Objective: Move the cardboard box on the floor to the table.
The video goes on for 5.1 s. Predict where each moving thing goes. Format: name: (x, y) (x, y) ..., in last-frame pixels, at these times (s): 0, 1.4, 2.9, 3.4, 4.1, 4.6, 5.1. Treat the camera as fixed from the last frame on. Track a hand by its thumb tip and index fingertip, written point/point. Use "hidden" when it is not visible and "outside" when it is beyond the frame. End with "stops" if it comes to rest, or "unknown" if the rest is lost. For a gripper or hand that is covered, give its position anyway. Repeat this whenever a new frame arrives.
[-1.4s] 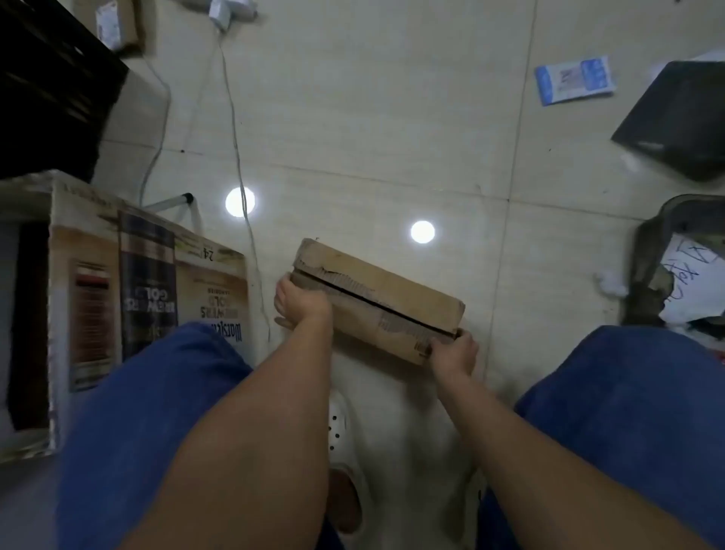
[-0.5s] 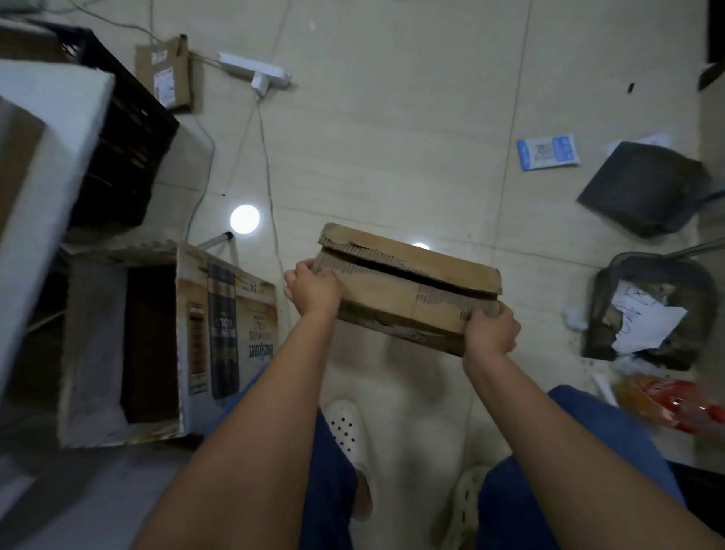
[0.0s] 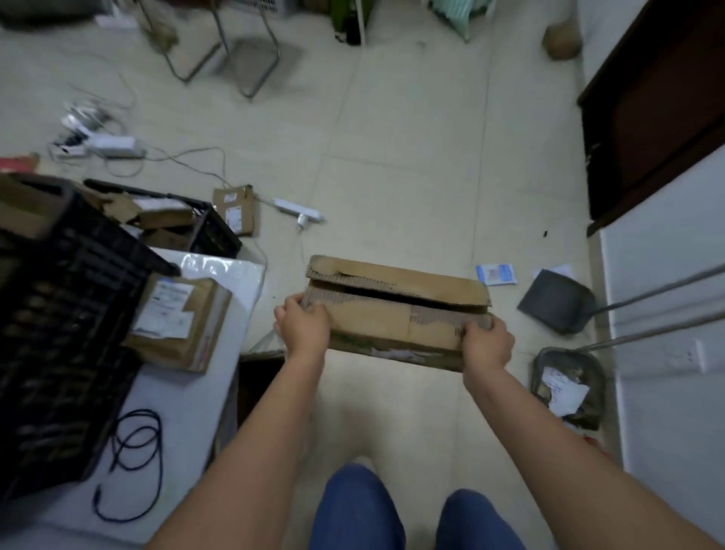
long cardboard box with torn flaps: (397, 313) outside outside outside outside outside outside
left hand: (313, 305)/(306, 296) outside outside outside outside outside outside
right hand: (473, 324)/(481, 317) outside outside outside outside outside outside

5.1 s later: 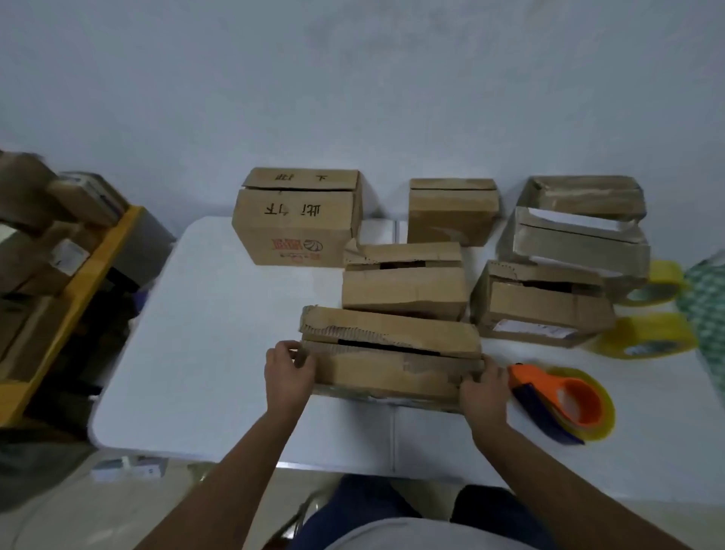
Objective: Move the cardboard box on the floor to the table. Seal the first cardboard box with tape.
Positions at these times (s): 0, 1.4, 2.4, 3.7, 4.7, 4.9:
long cardboard box with torn flaps: (389, 358) (405, 377) stops
orange and blue tape dispenser: (562, 401) (564, 354) (393, 340) (398, 346) (406, 339) (414, 340)
left hand: (310, 354)/(299, 345) (401, 392)/(392, 345) (351, 384)/(351, 353) (361, 333)/(372, 338) (363, 335)/(371, 333) (343, 331)/(349, 329)
right hand: (471, 376)/(480, 355) (585, 367)/(580, 359) (391, 320)/(398, 327) (399, 329)/(403, 331) (409, 322)/(409, 326) (410, 320)/(415, 326)

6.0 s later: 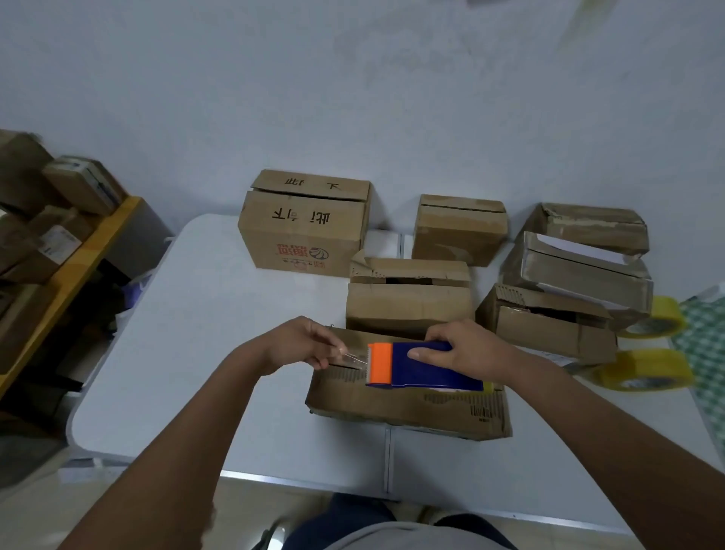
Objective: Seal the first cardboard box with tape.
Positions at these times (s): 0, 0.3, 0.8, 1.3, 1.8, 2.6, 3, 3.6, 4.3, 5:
long cardboard box with torn flaps: (408, 399) (408, 399) (408, 399) (408, 399) (408, 399) (408, 399) (408, 399) (408, 399) (377, 395) (379, 390)
left hand: (337, 351)/(345, 353) (333, 338)/(339, 355) (270, 340)/(279, 354) (292, 357)/(290, 354) (299, 357)/(297, 362) (309, 372)/(313, 366) (308, 374)/(325, 360) (347, 366)/(328, 314) (323, 403)/(332, 327) (371, 412)/(372, 333)
right hand: (411, 349)/(420, 351) (400, 347)/(413, 348) (397, 347)/(411, 348) (398, 349)/(417, 350) (397, 350)/(416, 350) (394, 349)/(417, 352) (395, 349)/(417, 352) (391, 346)/(415, 348) (391, 347)/(424, 359) (404, 353)/(441, 358)

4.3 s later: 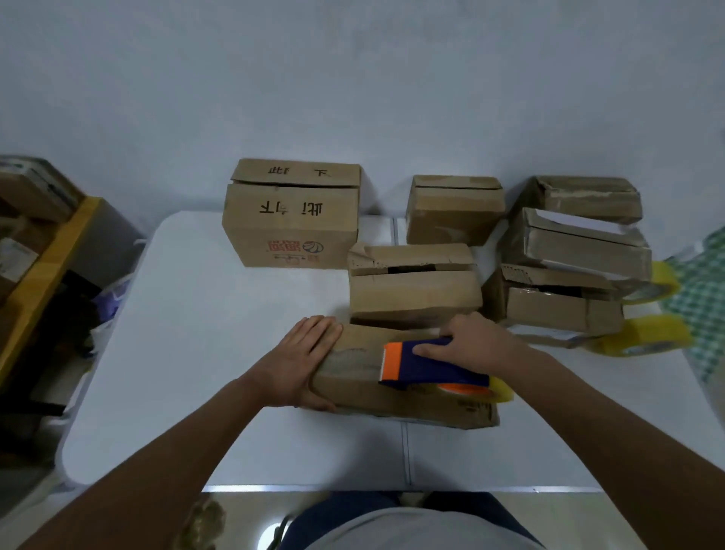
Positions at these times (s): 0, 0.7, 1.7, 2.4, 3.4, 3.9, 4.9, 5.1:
long cardboard box with torn flaps: (394, 391) (397, 386) (353, 369) (360, 366) (373, 366) (362, 365) (348, 359) (339, 358)
orange and blue tape dispenser: (437, 366) (445, 367) (465, 386) (505, 401) (511, 407) (479, 401) (493, 382) (493, 382)
left hand: (340, 407)/(339, 326) (391, 411)/(381, 328) (388, 421)/(390, 341) (409, 423)/(413, 347) (450, 434)/(451, 354) (451, 434)/(451, 355) (417, 391)/(399, 343) (413, 396)/(397, 350)
right hand: (409, 344)/(441, 351) (422, 348)/(460, 349) (451, 363)/(474, 374) (500, 378)/(511, 388) (505, 389)/(543, 401) (476, 379)/(505, 390) (455, 414)/(440, 418) (435, 407)/(428, 409)

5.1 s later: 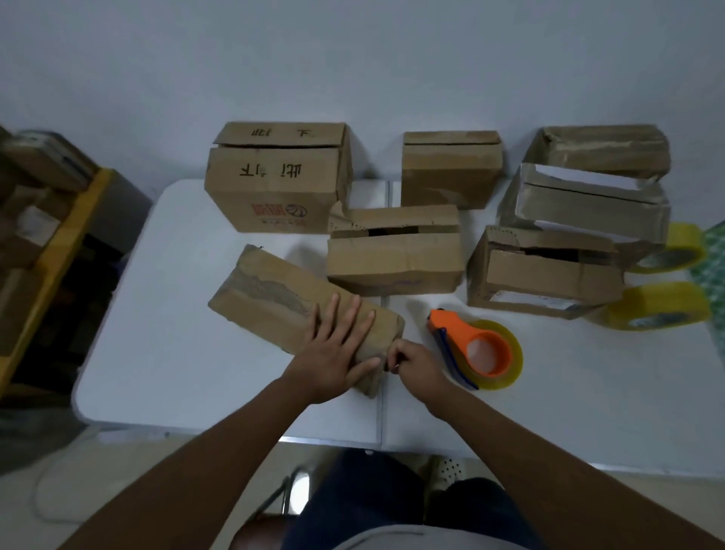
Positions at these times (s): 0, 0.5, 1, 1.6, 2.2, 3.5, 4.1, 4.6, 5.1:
long cardboard box with torn flaps: (304, 318) (286, 310) (246, 278) (246, 279) (254, 290) (242, 292) stops
orange and blue tape dispenser: (475, 349) (475, 349) (475, 349) (469, 345) (349, 312) (302, 342) (304, 344) (336, 358) (323, 359)
left hand: (376, 358)/(369, 313) (346, 365)/(346, 312) (284, 353)/(284, 306) (301, 350)/(293, 301) (242, 374)/(267, 329) (256, 322)/(270, 319) (262, 327)/(271, 325) (186, 340)/(192, 343) (174, 349)/(181, 357)
right hand: (404, 370)/(392, 371) (359, 367)/(350, 359) (323, 355)/(314, 346) (460, 373)/(471, 356) (362, 316)/(363, 314) (294, 321)/(301, 313) (280, 318)/(308, 325) (305, 334)/(336, 340) (289, 336)/(330, 345)

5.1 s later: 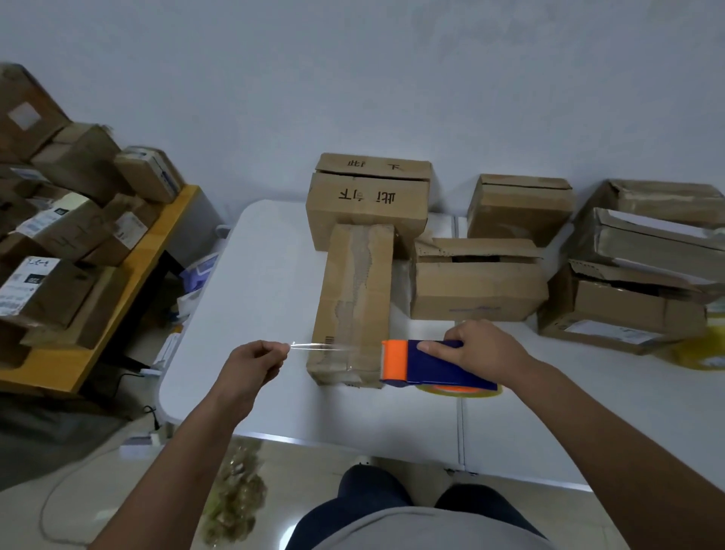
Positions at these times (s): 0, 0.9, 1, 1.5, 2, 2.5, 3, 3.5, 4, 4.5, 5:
long cardboard box with torn flaps: (352, 303) (352, 303) (352, 303) (352, 303) (352, 303) (352, 303) (352, 303) (358, 295) (358, 295) (358, 291) (342, 292)
orange and blue tape dispenser: (437, 366) (448, 368) (448, 366) (443, 369) (439, 372) (439, 374) (441, 375) (455, 375) (455, 376) (437, 347) (471, 352)
left hand: (286, 348)/(287, 358) (305, 353)/(291, 365) (306, 352)/(290, 363) (313, 360)/(294, 364) (310, 357)/(300, 367) (318, 354)/(327, 330) (385, 358)/(396, 330) (391, 360)/(400, 330) (390, 361)/(399, 332) (389, 363)/(398, 334) (385, 357)/(387, 330)
right hand: (420, 340)/(439, 355) (426, 344)/(448, 350) (426, 343)/(449, 348) (421, 348)/(449, 354) (420, 350)/(451, 358) (419, 350)/(449, 359) (423, 354)/(455, 367) (445, 355)/(471, 365) (455, 366)/(470, 362) (441, 338)/(460, 341) (455, 361)/(454, 335)

